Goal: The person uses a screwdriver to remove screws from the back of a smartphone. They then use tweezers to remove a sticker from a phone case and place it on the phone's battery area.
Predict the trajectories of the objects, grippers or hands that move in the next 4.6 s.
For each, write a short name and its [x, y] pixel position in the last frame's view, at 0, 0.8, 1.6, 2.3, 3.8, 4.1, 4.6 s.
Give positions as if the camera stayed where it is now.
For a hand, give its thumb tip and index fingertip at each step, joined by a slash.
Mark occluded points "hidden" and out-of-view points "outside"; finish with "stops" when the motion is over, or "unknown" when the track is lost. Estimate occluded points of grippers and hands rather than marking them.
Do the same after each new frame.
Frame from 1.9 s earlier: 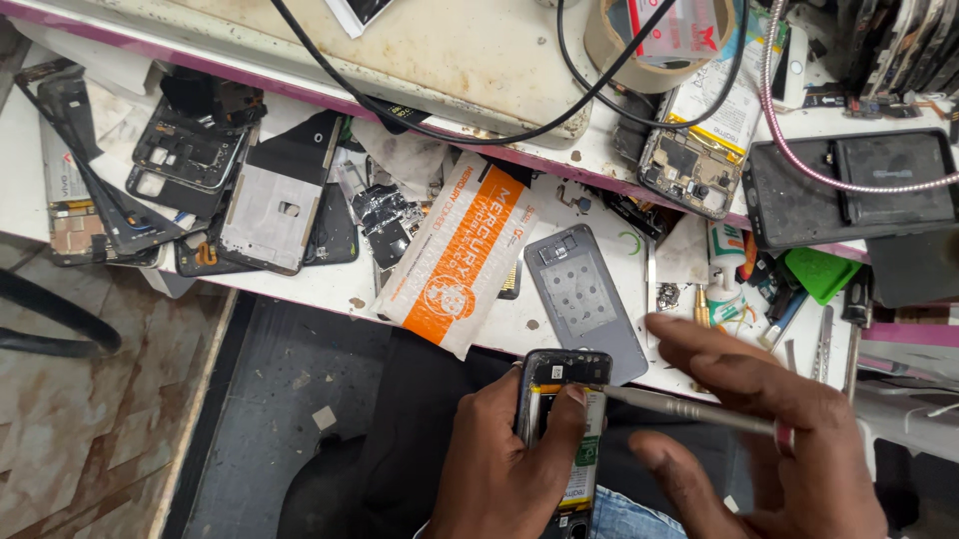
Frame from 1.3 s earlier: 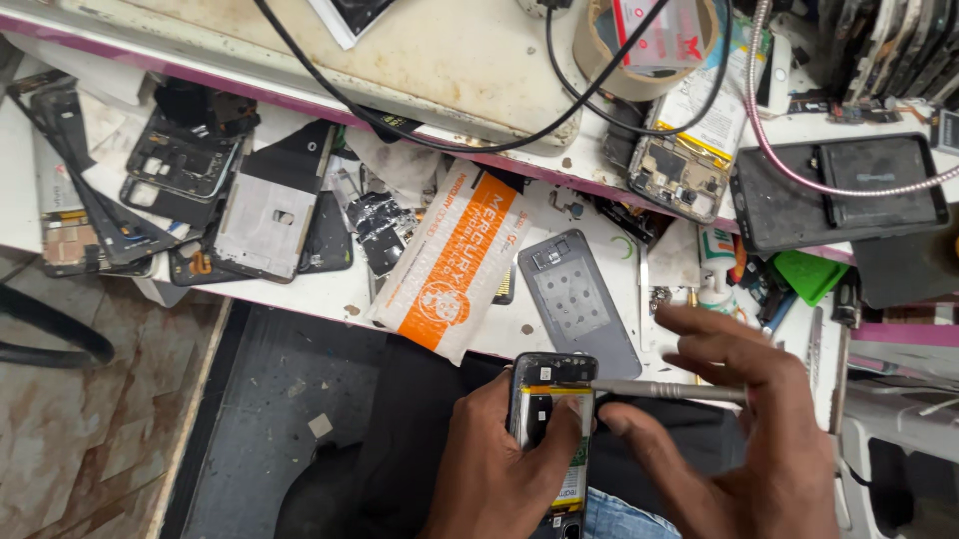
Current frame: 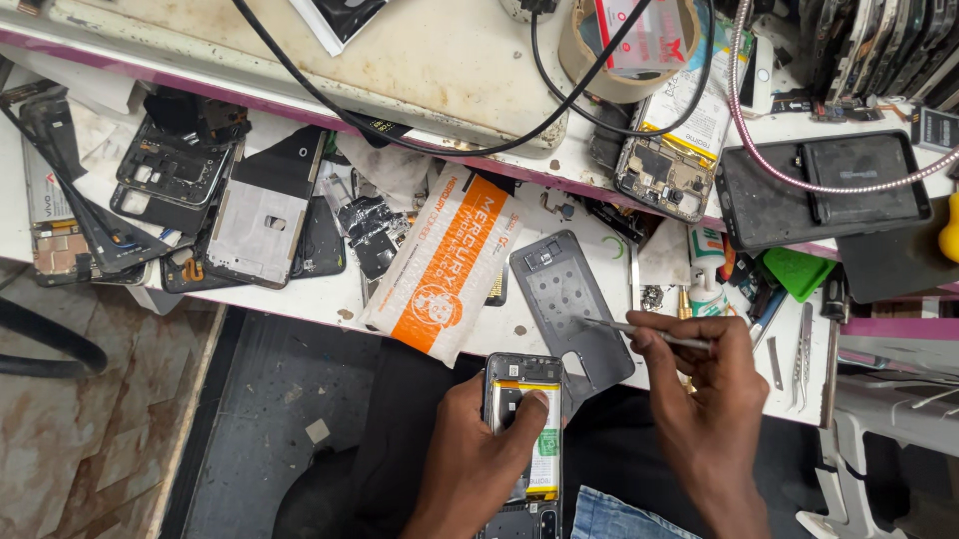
opened smartphone with exposed battery: [523, 452] [532, 449] [541, 453] stops
silver screwdriver with pink cap: [653, 334] [694, 374] [676, 387] [674, 391] [653, 384] [664, 388] [651, 386]
left hand: [543, 398]/[548, 401] [552, 396]/[564, 391] [561, 404]/[571, 398] [563, 404]/[573, 398] [562, 417]/[573, 403] stops
right hand: [646, 334]/[672, 331] [693, 366]/[730, 365] [664, 386]/[701, 375] [663, 390]/[698, 379] [619, 384]/[665, 366] [627, 385]/[681, 372] [622, 398]/[664, 382]

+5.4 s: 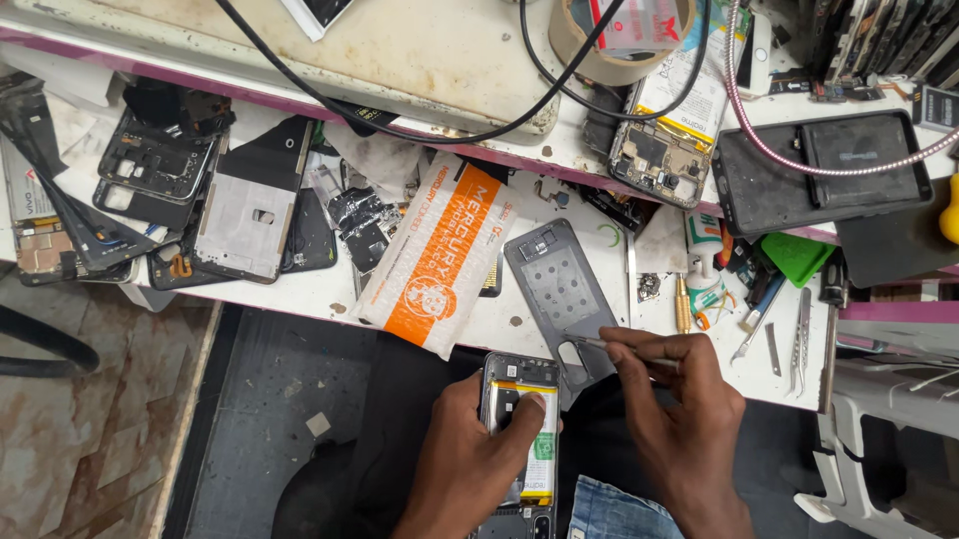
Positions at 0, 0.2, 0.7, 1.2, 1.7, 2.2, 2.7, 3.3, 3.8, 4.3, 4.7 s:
opened smartphone with exposed battery: [520, 451] [520, 451] [537, 447] [550, 446] stops
silver screwdriver with pink cap: [629, 347] [634, 345] [676, 353] [649, 348] [642, 349] [656, 354] [680, 386] [648, 400] [635, 371] [648, 384] [650, 391]
left hand: [537, 402]/[545, 401] [539, 400]/[548, 401] [560, 396]/[569, 397] [575, 403]/[587, 393] [575, 403]/[587, 391] [556, 372]/[584, 404] [556, 377]/[545, 435] [562, 382]/[559, 422] [558, 384]/[551, 413] [562, 391]/[554, 414] [562, 391]/[551, 419]
right hand: [622, 347]/[641, 351] [621, 344]/[643, 344] [681, 341]/[703, 344] [663, 336]/[669, 329] [656, 338]/[664, 330] [660, 344]/[674, 334] [669, 375]/[710, 371] [623, 392]/[676, 383] [600, 393]/[657, 341] [624, 375]/[657, 353] [628, 391]/[678, 366]

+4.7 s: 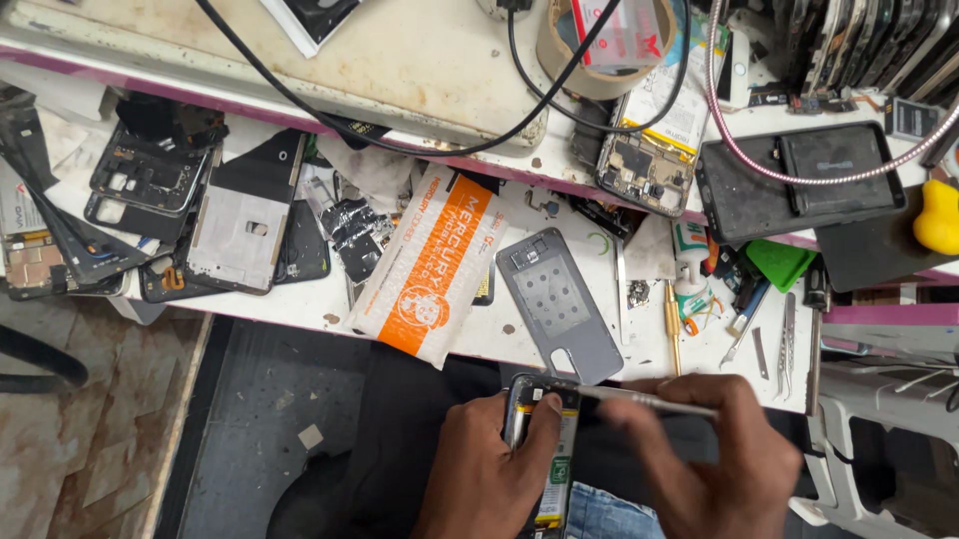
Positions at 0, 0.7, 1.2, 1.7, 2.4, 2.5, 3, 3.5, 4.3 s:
silver screwdriver with pink cap: [641, 400] [625, 314] [617, 322] [648, 409] [630, 406] [630, 406] [625, 405] [626, 406] [618, 416]
left hand: [555, 401]/[544, 428] [547, 389]/[538, 422] [539, 386]/[531, 427] [554, 380]/[542, 419] [555, 386]/[555, 418] [556, 385]/[556, 419] [555, 390]/[564, 416] [555, 389]/[561, 422] [552, 391]/[547, 411]
right hand: [620, 400]/[668, 376] [628, 316]/[645, 319] [622, 321]/[638, 320] [650, 398]/[669, 397] [632, 403]/[651, 399] [631, 404]/[652, 401] [625, 406]/[647, 400] [622, 408]/[650, 400] [603, 411]/[631, 402]

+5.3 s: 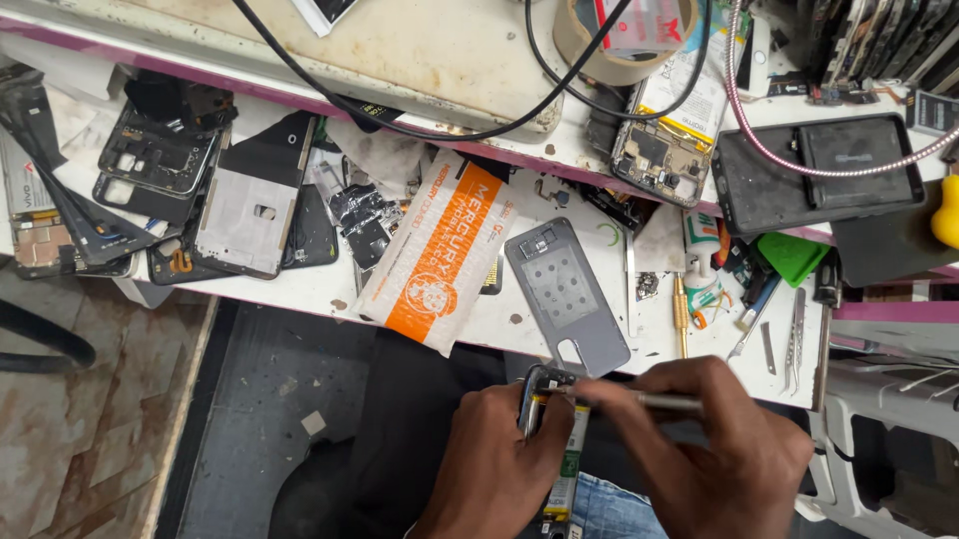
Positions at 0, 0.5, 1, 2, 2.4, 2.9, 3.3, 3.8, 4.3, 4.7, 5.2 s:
opened smartphone with exposed battery: [550, 458] [546, 458] [552, 463] [528, 450] stops
silver screwdriver with pink cap: [632, 397] [611, 396] [627, 400] [670, 321] [699, 362] [697, 369] [689, 364] stops
left hand: [560, 399]/[550, 421] [557, 400]/[543, 418] [569, 408]/[551, 429] [541, 377]/[535, 424] [547, 377]/[549, 416] [555, 391]/[564, 395] [554, 385]/[563, 392] stops
right hand: [592, 401]/[629, 370] [586, 407]/[623, 383] [606, 394]/[649, 393] [673, 315]/[694, 307] [711, 351]/[728, 345] [708, 356]/[726, 349] [701, 352]/[718, 344] stops

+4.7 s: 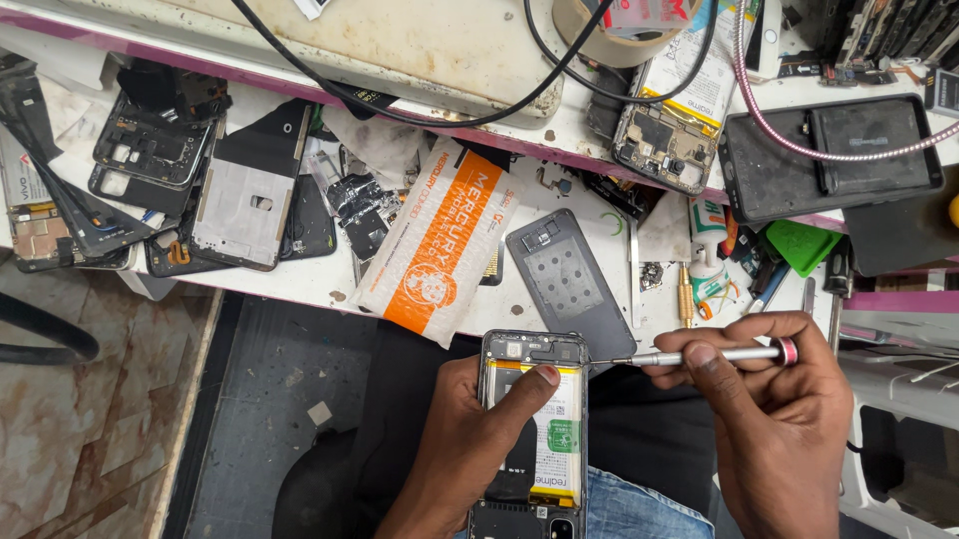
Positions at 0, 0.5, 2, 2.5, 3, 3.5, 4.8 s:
opened smartphone with exposed battery: [532, 437] [531, 438] [528, 441] [553, 452] [542, 451] [560, 455] [555, 450]
silver screwdriver with pink cap: [694, 356] [694, 357] [672, 384] [683, 383] [701, 397] [715, 423] [654, 509]
left hand: [555, 375]/[564, 381] [554, 375]/[564, 383] [552, 384]/[553, 378] [574, 401]/[575, 397] [567, 401]/[570, 403] [587, 409]/[594, 408] [523, 378]/[529, 374]
right hand: [706, 345]/[724, 333] [704, 347]/[724, 335] [655, 384]/[689, 338] [641, 391]/[712, 324] [676, 396]/[721, 371] [677, 416]/[725, 394] [616, 514]/[600, 494]

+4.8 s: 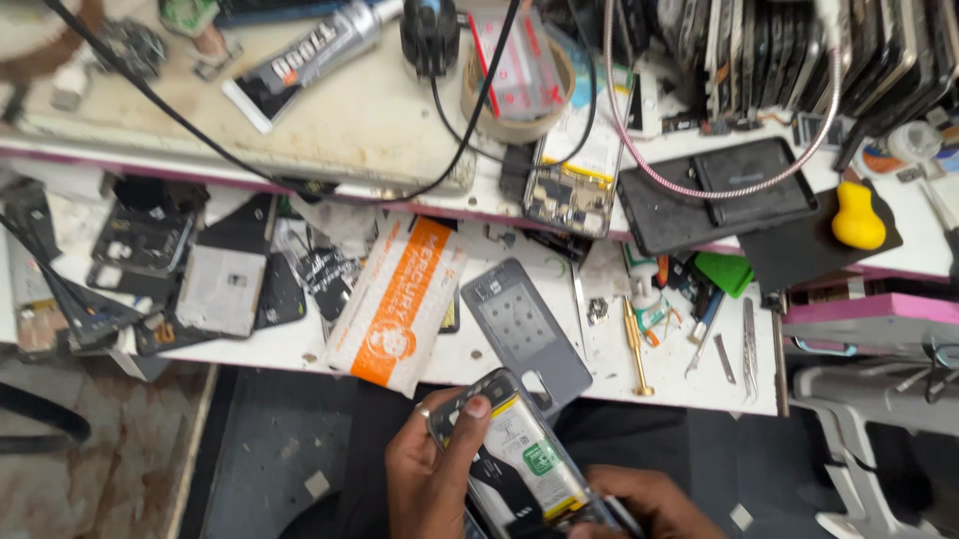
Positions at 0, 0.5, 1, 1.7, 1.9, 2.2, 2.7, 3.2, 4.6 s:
opened smartphone with exposed battery: [521, 467] [609, 486] [494, 473] [454, 455] [458, 458] [458, 453] [502, 466] [564, 505] [561, 536]
silver screwdriver with pink cap: [623, 517] [678, 432] [616, 332] hidden hidden hidden [687, 381] [698, 437] [685, 454]
small black SIM tray: [489, 286] [489, 286] [489, 286] [480, 296] [478, 298] [474, 302] [616, 368] [598, 437] [571, 476]
left hand: [478, 401]/[488, 398] [547, 521]/[575, 491] [474, 460]/[534, 410] [408, 405]/[470, 412] [418, 400]/[461, 416] [438, 400]/[465, 401] [520, 466]/[502, 409] outside/[520, 501] outside/[514, 516]
right hand: [588, 526]/[574, 508] [643, 433]/[624, 420] [577, 328]/[573, 323] [486, 287]/[487, 272] [488, 290]/[497, 278] [504, 304]/[503, 287] [642, 366]/[636, 345] [626, 426]/[641, 414] [608, 497]/[608, 444]

